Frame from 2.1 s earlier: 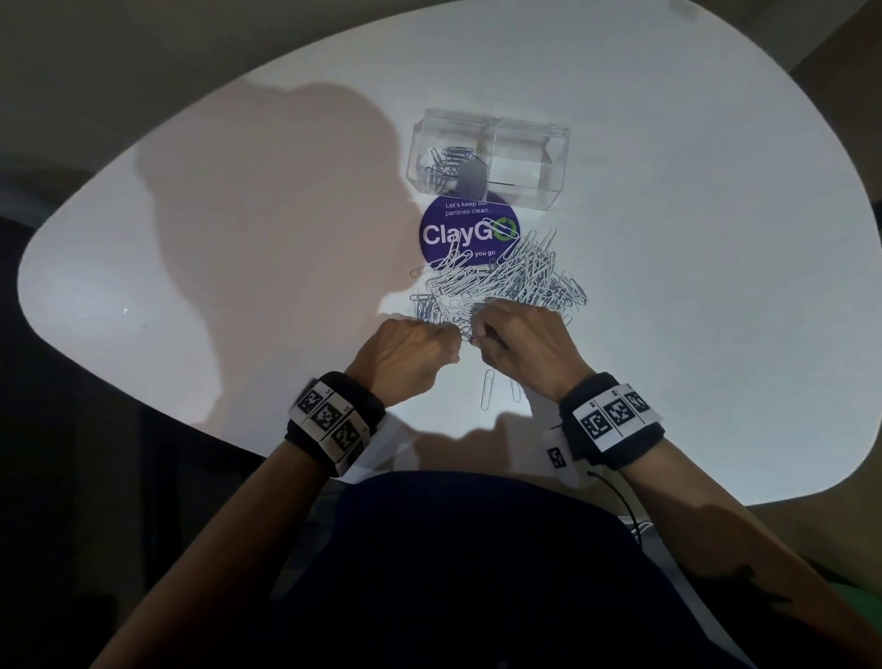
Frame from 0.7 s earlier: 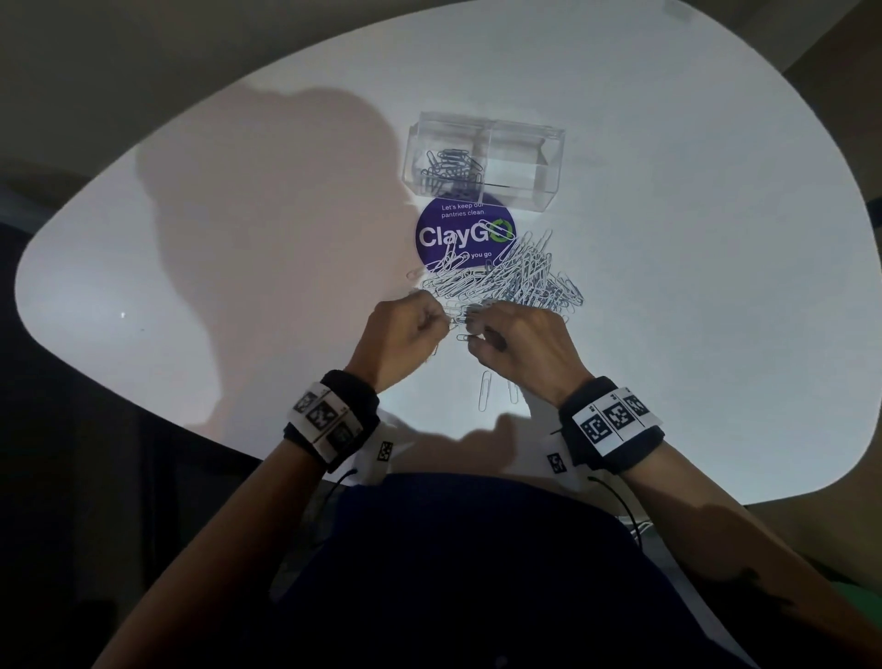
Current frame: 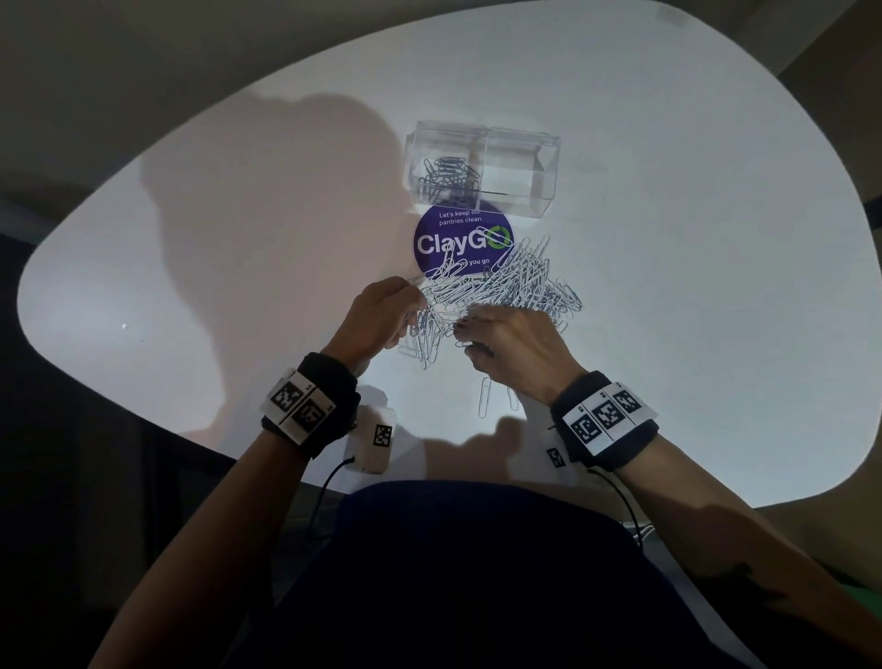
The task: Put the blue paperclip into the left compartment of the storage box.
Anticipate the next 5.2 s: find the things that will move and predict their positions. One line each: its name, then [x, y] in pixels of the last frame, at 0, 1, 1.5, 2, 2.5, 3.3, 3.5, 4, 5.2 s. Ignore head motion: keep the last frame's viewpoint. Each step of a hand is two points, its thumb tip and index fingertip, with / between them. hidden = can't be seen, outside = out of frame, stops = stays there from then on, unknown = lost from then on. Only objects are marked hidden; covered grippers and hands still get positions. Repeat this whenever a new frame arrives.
blue paperclip: [418, 295] [421, 293] [422, 292] [450, 160] hidden hidden hidden hidden hidden
blue paperclip: hidden [487, 332] [484, 327] [493, 237] [456, 149] hidden hidden hidden hidden
left hand: [421, 301]/[417, 312] [459, 318]/[429, 346] [428, 299]/[413, 323] [421, 154]/[444, 155] [417, 226]/[432, 230] [416, 315]/[413, 317] [393, 310]/[410, 302] [420, 326]/[420, 327] [409, 299]/[413, 305]
right hand: [480, 348]/[473, 347] [495, 352]/[488, 351] [487, 355]/[494, 357] [509, 244]/[497, 236] [470, 165]/[448, 147] [471, 315]/[467, 297] [475, 308]/[478, 298] [458, 335]/[450, 312] [452, 315]/[449, 297]

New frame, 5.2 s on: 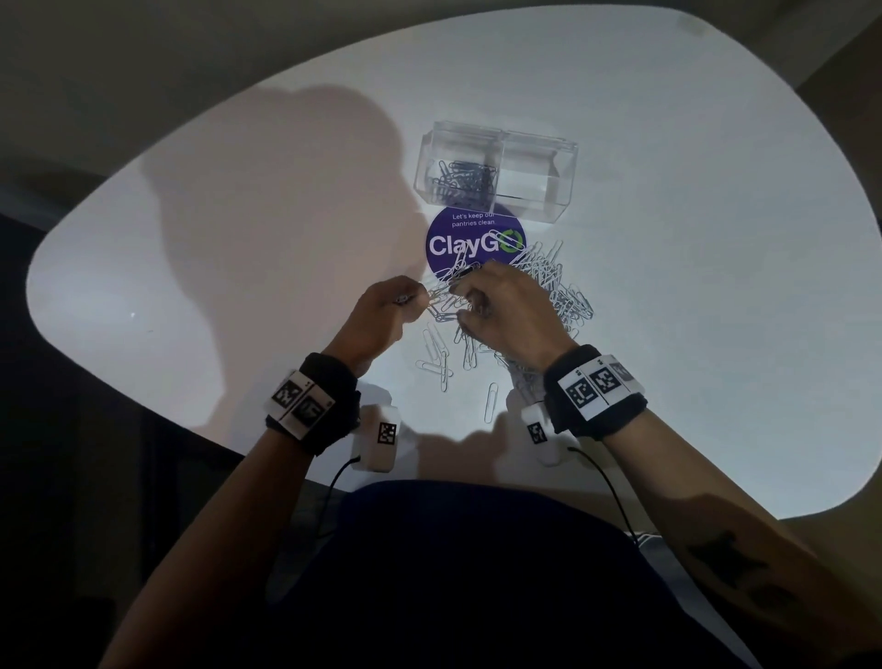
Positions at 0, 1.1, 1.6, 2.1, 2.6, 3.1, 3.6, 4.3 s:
left hand: [420, 300]/[424, 305] [436, 319]/[432, 306] [429, 307]/[425, 304] [430, 313]/[422, 309] [417, 295]/[410, 307] [423, 278]/[415, 291] [452, 319]/[463, 310] [434, 281]/[420, 296]
right hand: [463, 317]/[460, 299] [486, 291]/[477, 280] [494, 261]/[477, 290] [445, 311]/[451, 308] [457, 296]/[482, 310] [475, 286]/[477, 298] [480, 311]/[478, 299] [467, 326]/[468, 321]

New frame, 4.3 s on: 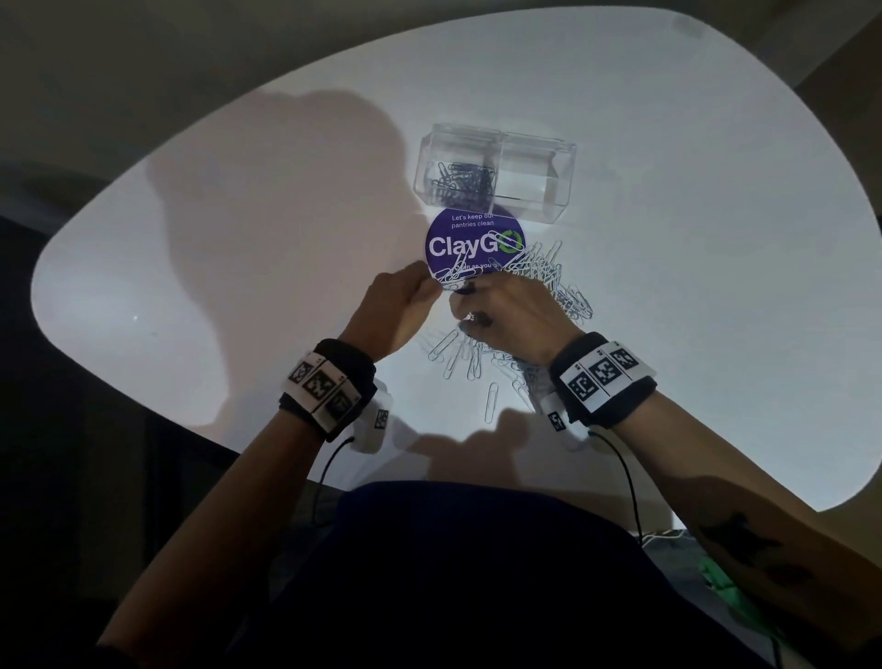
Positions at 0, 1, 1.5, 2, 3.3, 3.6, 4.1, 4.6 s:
small bunch of blue paperclips: hidden hidden hidden hidden hidden [524, 251] [535, 270] [511, 240]
left hand: [434, 282]/[420, 297] [505, 265]/[485, 285] [495, 274]/[493, 274] [477, 289]/[474, 285] [470, 281]/[462, 291] [461, 268]/[466, 283] [486, 243]/[476, 258] [483, 258]/[482, 264]
right hand: [467, 327]/[468, 322] [580, 263]/[587, 292] [569, 284]/[565, 287] [541, 299]/[535, 289] [502, 277]/[514, 273] [526, 262]/[527, 275] [544, 277]/[530, 262] [519, 233]/[549, 268]

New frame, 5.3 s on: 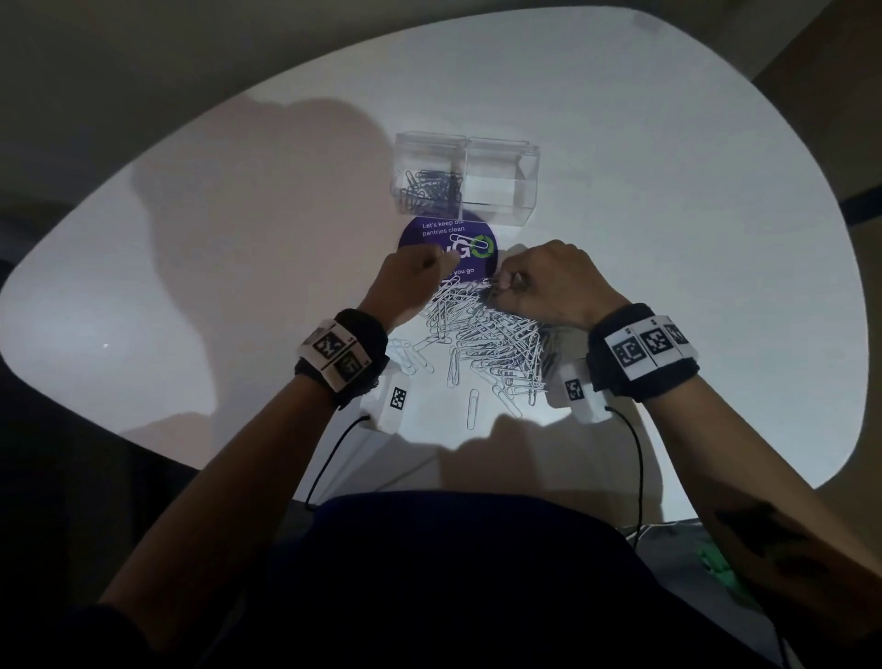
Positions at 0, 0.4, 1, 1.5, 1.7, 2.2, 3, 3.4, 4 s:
small bunch of blue paperclips: [493, 284] [493, 283] [493, 282] [492, 280] [487, 279] [475, 275] [481, 286] [480, 280] [478, 261]
left hand: [454, 255]/[428, 284] [461, 305]/[457, 286] [435, 286]/[421, 296] [446, 294]/[442, 285] [462, 293]/[462, 288] [459, 308]/[452, 305] [433, 312]/[430, 311] [421, 265]/[411, 289] [431, 221]/[417, 260]
right hand: [489, 295]/[505, 293] [485, 299]/[474, 289] [474, 301]/[479, 295] [494, 282]/[504, 288] [516, 269]/[527, 280] [478, 269]/[487, 294] [484, 292]/[477, 275] [473, 292]/[476, 293] [482, 278]/[501, 286]

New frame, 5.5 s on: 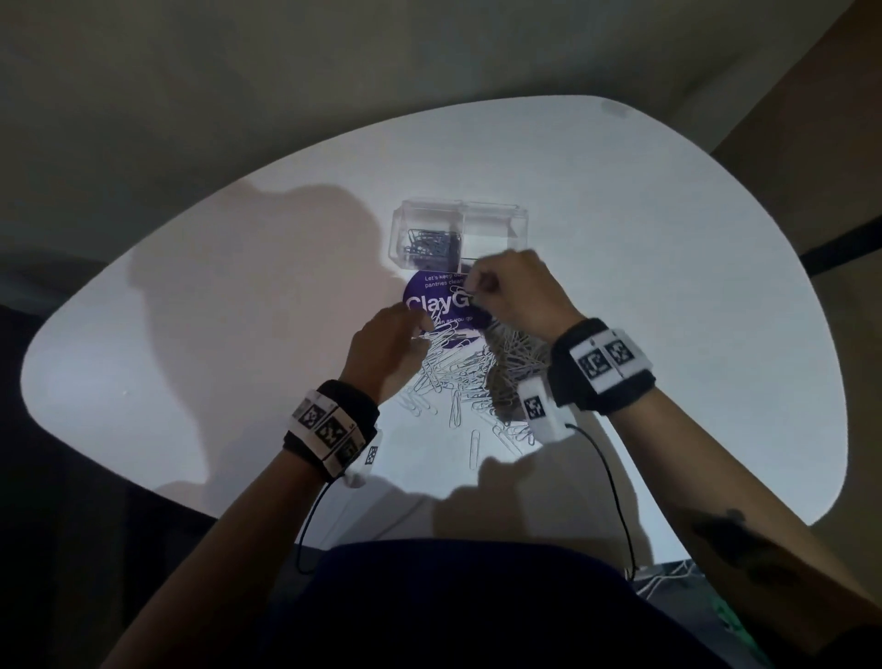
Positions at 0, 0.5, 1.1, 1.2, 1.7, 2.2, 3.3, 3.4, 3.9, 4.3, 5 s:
blue paperclip: hidden hidden hidden hidden hidden hidden hidden hidden hidden [440, 349] [459, 344]
left hand: [423, 340]/[426, 330] [415, 335]/[403, 347] [411, 341]/[417, 334] [412, 340]/[415, 337] [423, 355]/[416, 344] [401, 349]/[402, 337] [415, 359]/[410, 359] [416, 364]/[409, 353] [405, 363]/[411, 357] [403, 348]/[398, 371] [427, 376]/[415, 382]
right hand: [479, 299]/[468, 294] [481, 348]/[478, 352] [478, 361]/[475, 354] [481, 358]/[478, 355] [488, 344]/[482, 338] [450, 355]/[446, 362] [464, 362]/[467, 357] [470, 361]/[471, 353] [439, 370]/[443, 363] [453, 363]/[455, 360] [460, 357]/[464, 349]

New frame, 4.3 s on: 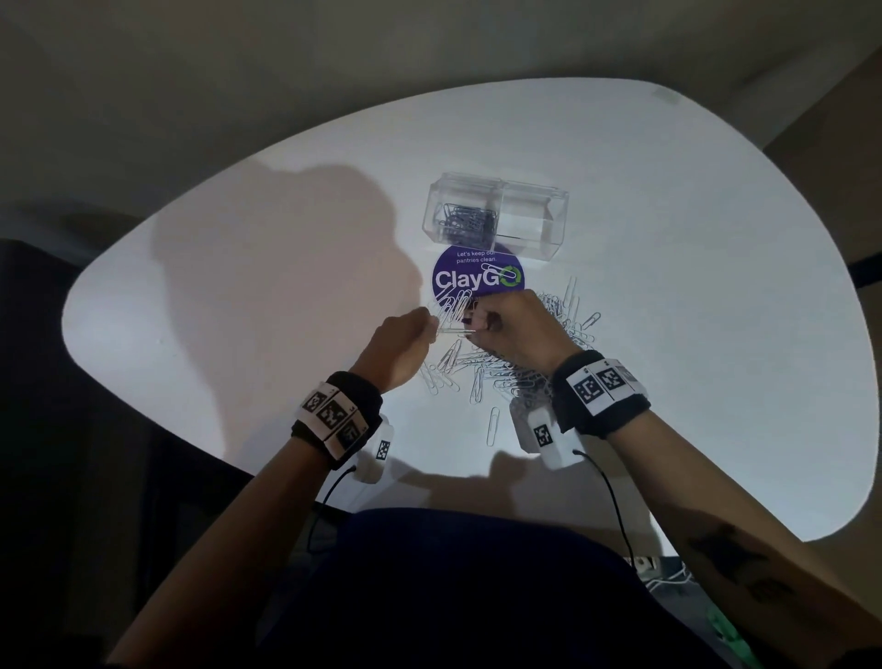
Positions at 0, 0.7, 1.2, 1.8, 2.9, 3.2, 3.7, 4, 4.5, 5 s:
blue paperclip: [467, 324] [487, 320] [494, 317] [497, 316] [526, 314] [527, 312] [537, 316] hidden hidden hidden
left hand: [432, 319]/[425, 342] [452, 349]/[440, 354] [462, 335]/[455, 340] [471, 336]/[458, 339] [455, 330]/[456, 338] [462, 333]/[460, 326] [451, 326]/[446, 333] [443, 331]/[446, 325] [495, 346]/[504, 336] [484, 332]/[476, 334]
right hand: [479, 339]/[482, 336] [487, 333]/[492, 326] [509, 325]/[502, 322] [508, 323]/[506, 323] [532, 306]/[522, 323] [531, 311]/[522, 321] [532, 328]/[532, 327] [514, 356]/[511, 338] [528, 342]/[537, 342] [522, 353]/[525, 348]

